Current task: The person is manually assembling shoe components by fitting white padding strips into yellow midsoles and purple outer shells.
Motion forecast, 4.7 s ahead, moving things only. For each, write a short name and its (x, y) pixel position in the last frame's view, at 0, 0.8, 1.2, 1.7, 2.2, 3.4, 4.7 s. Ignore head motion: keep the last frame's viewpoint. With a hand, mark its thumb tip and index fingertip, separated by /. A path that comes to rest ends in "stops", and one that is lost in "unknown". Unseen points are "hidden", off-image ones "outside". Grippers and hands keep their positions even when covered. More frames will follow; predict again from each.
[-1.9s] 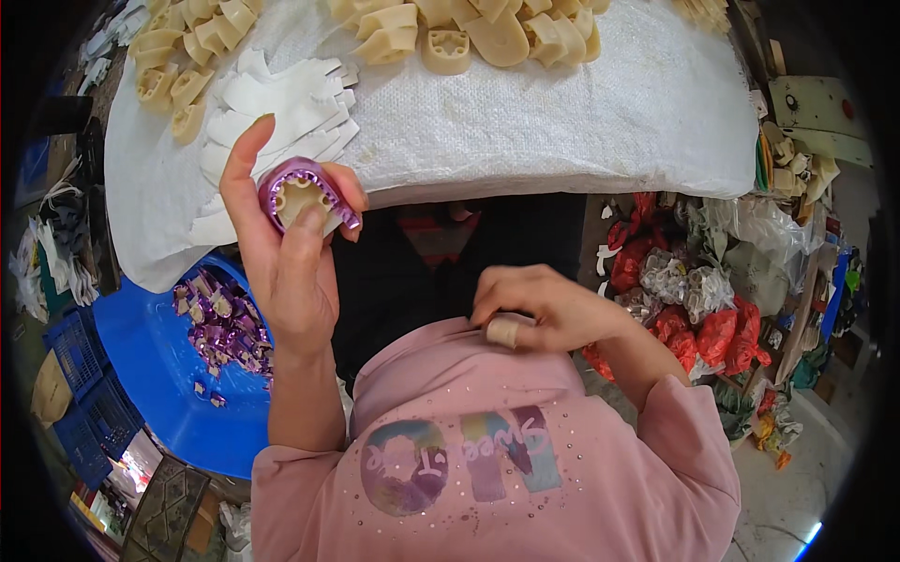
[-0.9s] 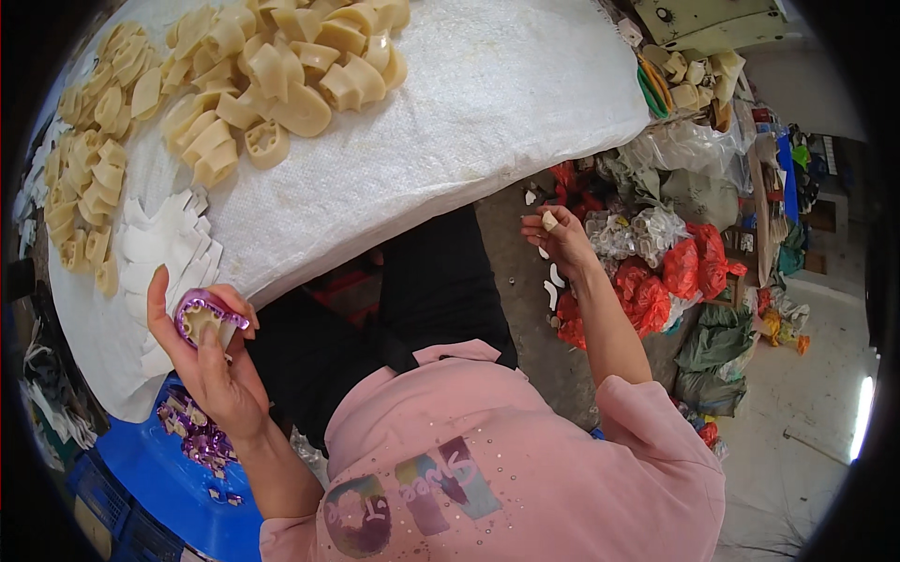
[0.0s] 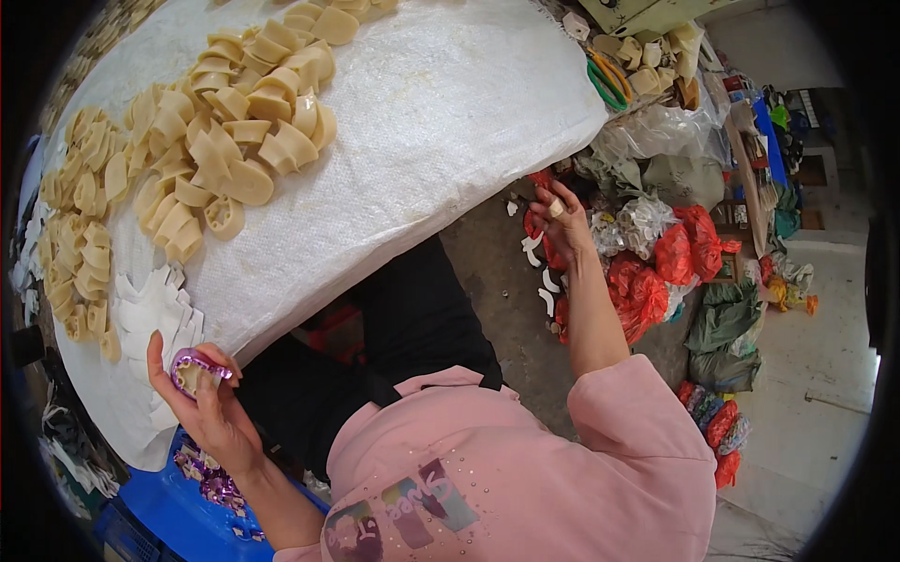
heel wrapped in purple foil: (197, 374) (198, 374) (196, 376) (206, 376) (206, 398) (282, 368) (285, 350)
left hand: (201, 368)/(162, 327) (202, 371)/(162, 332) (177, 382)/(158, 331) (211, 390)/(157, 334) (243, 401)/(189, 348) (305, 375)/(250, 342) (303, 341)/(253, 345)
right hand: (548, 204)/(552, 184) (601, 157)/(568, 141) (651, 186)/(627, 166) (469, 279)/(473, 249) (416, 379)/(382, 366) (302, 382)/(269, 335) (297, 314)/(271, 314)

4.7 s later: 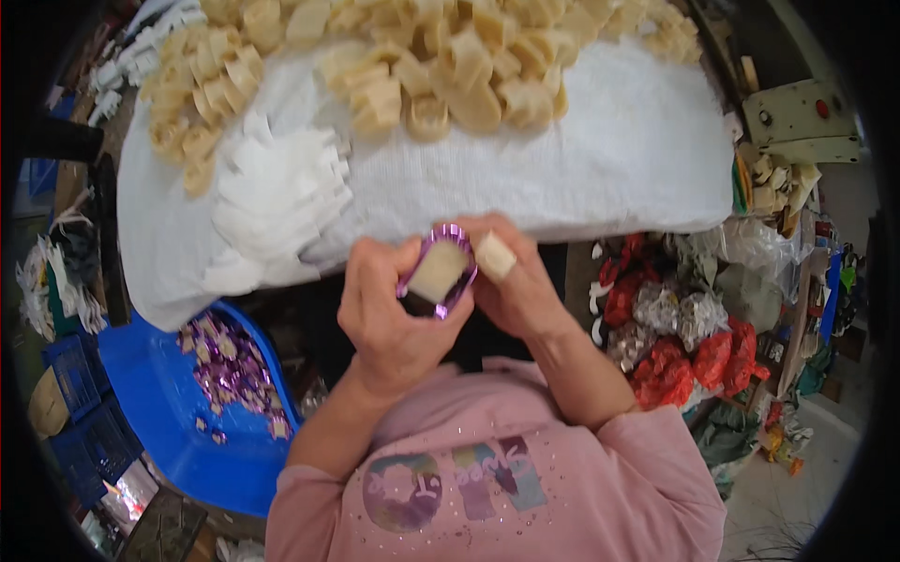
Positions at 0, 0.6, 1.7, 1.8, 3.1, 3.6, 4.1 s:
heel wrapped in purple foil: (439, 271) (437, 269) (375, 290) (362, 292) hidden hidden hidden
white-backed purple foil strip: hidden hidden hidden hidden (253, 196) (247, 177) (246, 174)
left hand: (452, 271)/(419, 249) (453, 265)/(417, 241) (379, 309)/(364, 282) (351, 310)/(337, 285) (244, 239)/(209, 189) (242, 242)/(211, 193) (245, 238)/(223, 194)
right hand: (475, 243)/(437, 230) (454, 240)/(440, 225) (400, 313)/(390, 255) (395, 299)/(385, 241) (267, 177)/(251, 169) (281, 172)/(260, 170) (294, 181)/(265, 186)

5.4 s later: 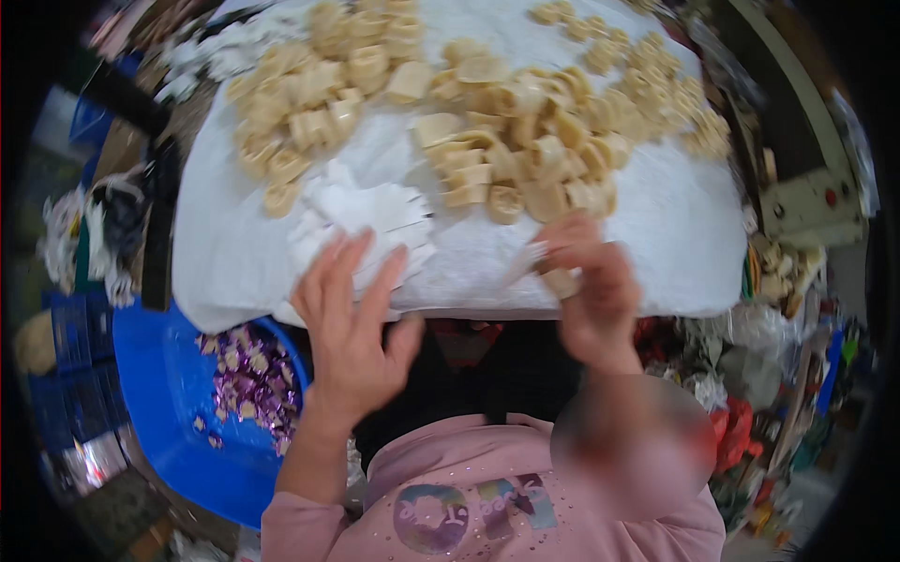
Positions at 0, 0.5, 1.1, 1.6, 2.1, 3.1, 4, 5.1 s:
white-backed purple foil strip: (523, 264) (452, 299) (445, 298) (442, 290) (439, 286) (427, 314) (461, 303) (449, 289)
beige plastic heel block: hidden (596, 202) (613, 235) (630, 247) (552, 312) (476, 327) (472, 307) (431, 309)
left hand: (375, 299)/(389, 255) (457, 305)/(472, 286) (446, 299)/(465, 282) (443, 293)/(456, 262) (430, 294)/(456, 263) (429, 329)/(452, 287) (450, 334)/(455, 306) (426, 330)/(431, 330)
right hand: (541, 276)/(551, 265) (606, 239)/(609, 192) (616, 248)/(614, 217) (636, 262)/(646, 243) (557, 316)/(581, 287) (485, 321)/(495, 315) (490, 324)/(486, 309) (477, 357)/(484, 330)

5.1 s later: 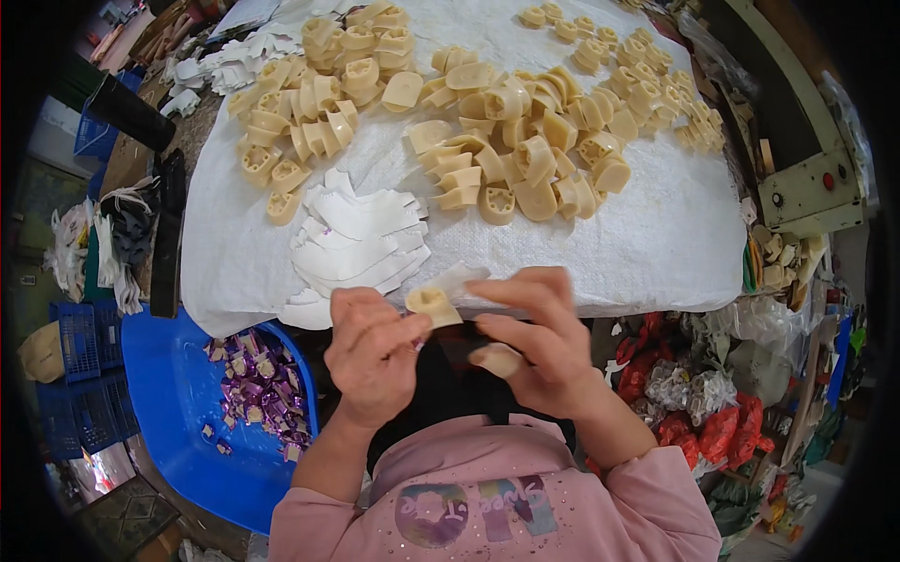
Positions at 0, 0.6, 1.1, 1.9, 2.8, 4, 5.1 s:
white-backed purple foil strip: (447, 285) (483, 328) (469, 321) (484, 334) (494, 328) (472, 346) (455, 319)
beige plastic heel block: (432, 305) (473, 344) (468, 327) (476, 336) (481, 324) (486, 358) (466, 334)
left hand: (427, 326)/(431, 324) (459, 355)/(461, 354) (457, 347)/(459, 348) (470, 345)/(456, 349) (477, 338)/(469, 336) (476, 357)/(470, 279) (433, 351)/(440, 258)
right hand: (475, 350)/(480, 322) (517, 330)/(491, 323) (497, 331)/(477, 322) (497, 329)/(483, 271) (540, 330)/(513, 286) (478, 342)/(465, 336) (483, 312)/(467, 291)

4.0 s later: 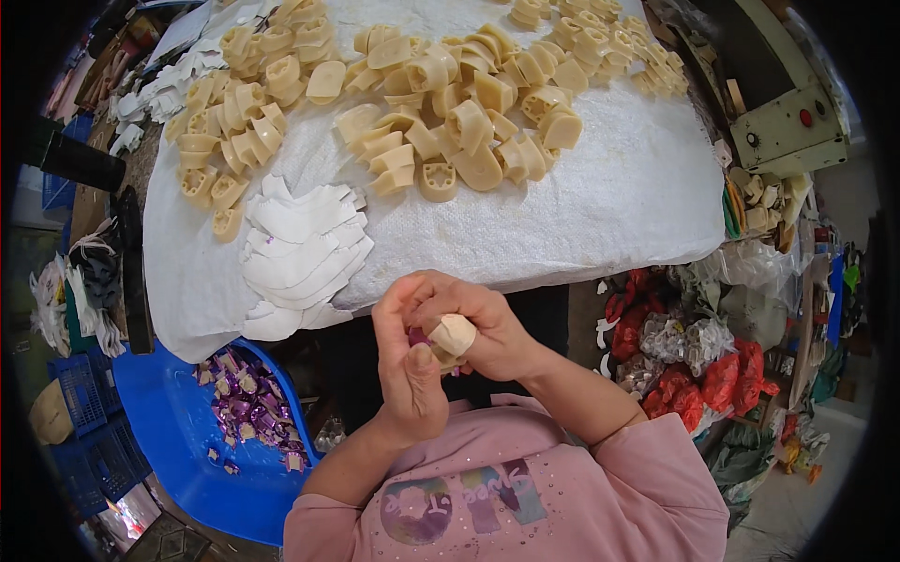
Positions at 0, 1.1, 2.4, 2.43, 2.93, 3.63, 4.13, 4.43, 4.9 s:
white-backed purple foil strip: (420, 339) (400, 312) (426, 324) (429, 325) (442, 325) (425, 299) (357, 321) (228, 401) hidden
beige plastic heel block: (437, 350) (413, 326) (433, 321) (437, 324) (445, 326) (426, 303) (354, 324) (228, 401) hidden
left hand: (418, 353)/(411, 267) (369, 353)/(379, 249) (431, 337)/(421, 285) (431, 339)/(426, 289) (463, 332)/(428, 298) (448, 297)/(406, 291) (372, 322)/(324, 311) (240, 396)/(218, 396) (268, 342)/(253, 325)
right hand: (428, 333)/(415, 328) (428, 300)/(412, 279) (453, 271)/(446, 281) (451, 282)/(450, 292) (459, 296)/(441, 297) (444, 290)/(422, 271) (393, 300)/(369, 276) (374, 247)/(346, 231) (320, 279)/(302, 266)

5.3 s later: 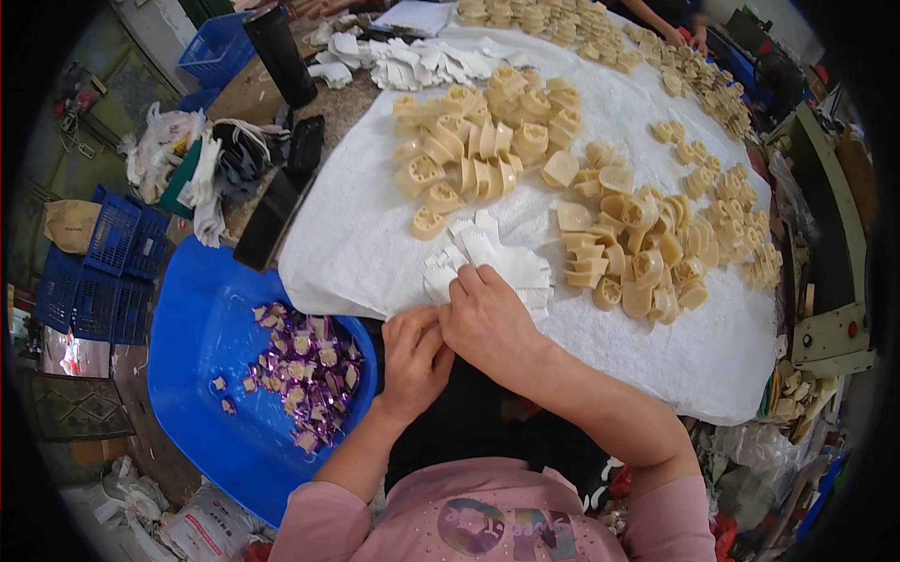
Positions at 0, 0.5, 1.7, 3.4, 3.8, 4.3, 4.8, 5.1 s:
white-backed purple foil strip: (461, 285) (457, 281) (648, 239) (614, 366) (670, 342) (609, 330) (557, 354) (557, 360)
beige plastic heel block: hidden hidden hidden (677, 335) (680, 335) (689, 355) (587, 389) (586, 389)
beige plastic heel block: hidden hidden hidden (672, 339) (674, 338) (684, 342) (698, 348) (698, 348)
left hand: (446, 340)/(449, 324) (450, 340)/(450, 321) (450, 338)/(459, 310) (579, 348)/(600, 337) (673, 349)/(678, 347) (599, 328)/(616, 321) (553, 367)/(579, 351) (556, 375)/(578, 356)
right hand: (464, 323)/(468, 315) (463, 323)/(467, 315) (661, 265)/(661, 248) (681, 358)/(685, 323) (682, 352)/(692, 321) (689, 366)/(706, 339) (587, 386)/(614, 378) (588, 386)/(613, 378)

